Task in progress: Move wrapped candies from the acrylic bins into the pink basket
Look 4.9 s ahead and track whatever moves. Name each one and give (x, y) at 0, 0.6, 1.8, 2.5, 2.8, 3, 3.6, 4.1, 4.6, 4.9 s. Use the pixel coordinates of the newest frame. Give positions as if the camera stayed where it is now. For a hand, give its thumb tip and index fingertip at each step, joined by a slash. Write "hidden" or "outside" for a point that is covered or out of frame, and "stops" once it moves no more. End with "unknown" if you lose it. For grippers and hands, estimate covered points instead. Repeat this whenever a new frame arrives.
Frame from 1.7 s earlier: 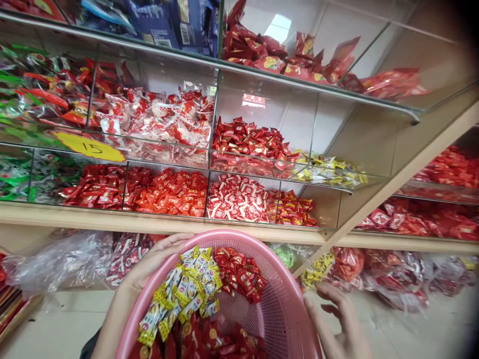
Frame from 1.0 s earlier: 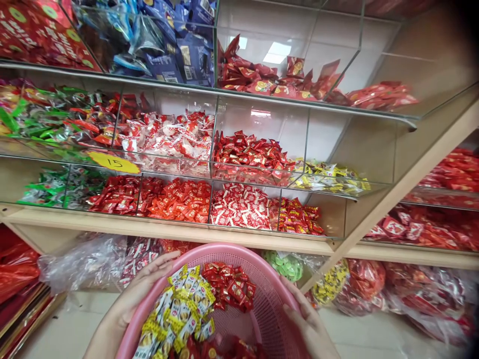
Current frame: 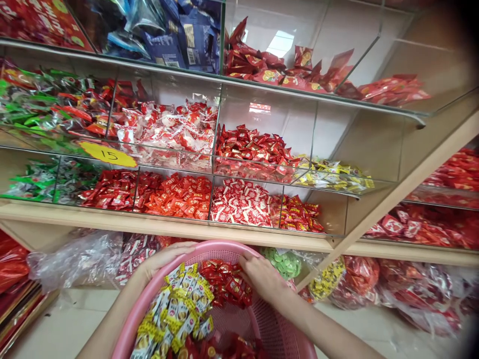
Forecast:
pink plastic basket: (214, 321) (213, 321) (213, 322) (214, 316) (212, 321) (213, 322) (215, 305) (216, 300) stops
right hand: (247, 270)/(241, 269) (245, 273)/(243, 270) (256, 288)/(249, 286) (234, 300)/(237, 279) (243, 293)/(242, 292) (247, 283)/(246, 282) (257, 165)/(257, 169) (268, 161)/(268, 164) (259, 161)/(261, 154) (257, 159)/(259, 155)

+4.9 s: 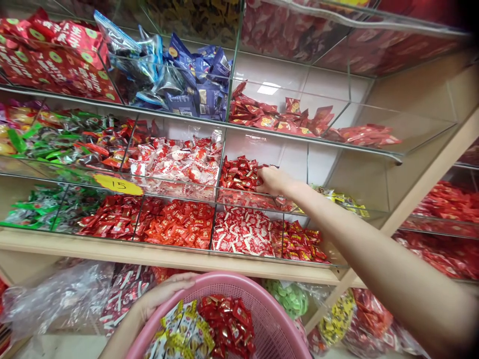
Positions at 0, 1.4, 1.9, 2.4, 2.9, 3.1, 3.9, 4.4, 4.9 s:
pink plastic basket: (218, 343) (219, 342) (220, 342) (220, 342) (219, 343) (220, 343) outside outside outside
handful of red wrapped candies: hidden (247, 178) (254, 180) (254, 181) (255, 182) (254, 181) (255, 176) (263, 262) (235, 305)
right hand: (259, 188)/(261, 184) (242, 184)/(247, 182) (240, 192)/(249, 184) (254, 192)/(249, 186) (253, 192)/(249, 184) (253, 193)/(249, 182) (248, 185)/(252, 180) (255, 276)/(251, 268) (239, 305)/(230, 301)

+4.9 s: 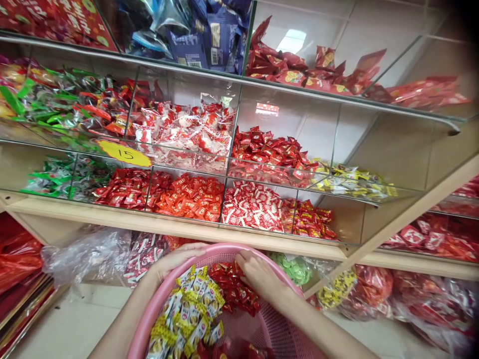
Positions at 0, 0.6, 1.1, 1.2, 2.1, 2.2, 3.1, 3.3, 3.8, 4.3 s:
right hand: (246, 272)/(238, 268) (251, 286)/(243, 273) (240, 297)/(237, 285) (239, 296)/(237, 284) (244, 282)/(248, 272) (243, 275)/(247, 270) (221, 282)/(221, 278) (232, 272)/(234, 262) (247, 278)/(240, 257) (235, 265)/(229, 260)

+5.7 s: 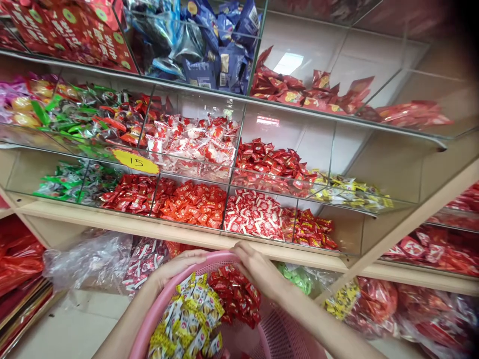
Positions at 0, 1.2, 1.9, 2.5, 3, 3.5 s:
pink plastic basket: (228, 330) (228, 312) (228, 311) (229, 310) (229, 306) (230, 301)
right hand: (238, 262)/(230, 257) (277, 173)/(271, 168) (261, 167)/(265, 162) (261, 168)/(257, 157) (273, 167)/(264, 155) (273, 174)/(259, 174)

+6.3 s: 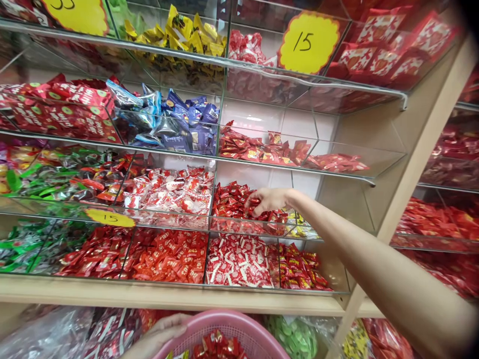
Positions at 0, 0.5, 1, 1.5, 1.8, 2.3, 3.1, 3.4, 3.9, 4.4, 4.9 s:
handful of red wrapped candies: (254, 204) (244, 207) (243, 204) (282, 258) (247, 350) outside hidden hidden hidden hidden hidden
right hand: (254, 218)/(246, 212) (243, 219)/(238, 214) (237, 213)/(235, 206) (275, 255)/(266, 239) (244, 358)/(235, 329) outside/(217, 354) outside/(240, 344) (250, 348)/(238, 339) (240, 340)/(241, 337) (234, 335)/(232, 330) (235, 342)/(237, 343)

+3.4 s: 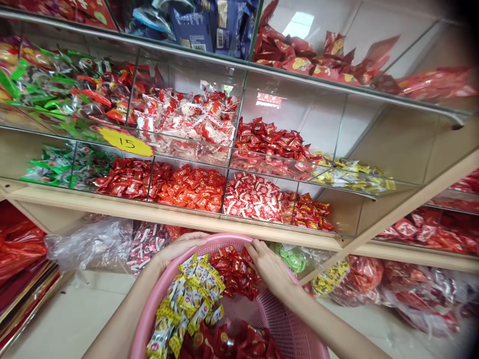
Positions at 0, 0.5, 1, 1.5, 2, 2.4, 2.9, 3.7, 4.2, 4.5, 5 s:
pink plastic basket: (229, 316) (229, 316) (229, 318) (230, 319) (230, 321) (231, 320) (231, 317) (229, 309) (228, 297) (228, 289) (228, 287)
right hand: (256, 257)/(246, 251) (248, 252)/(249, 251) (244, 248)/(242, 246) (244, 253)/(245, 254) (249, 260)/(251, 257) (235, 245)/(229, 246) (222, 263)/(212, 258) (231, 262)/(223, 239) (268, 145)/(274, 156) (262, 149)/(275, 162) (263, 152)/(264, 162)

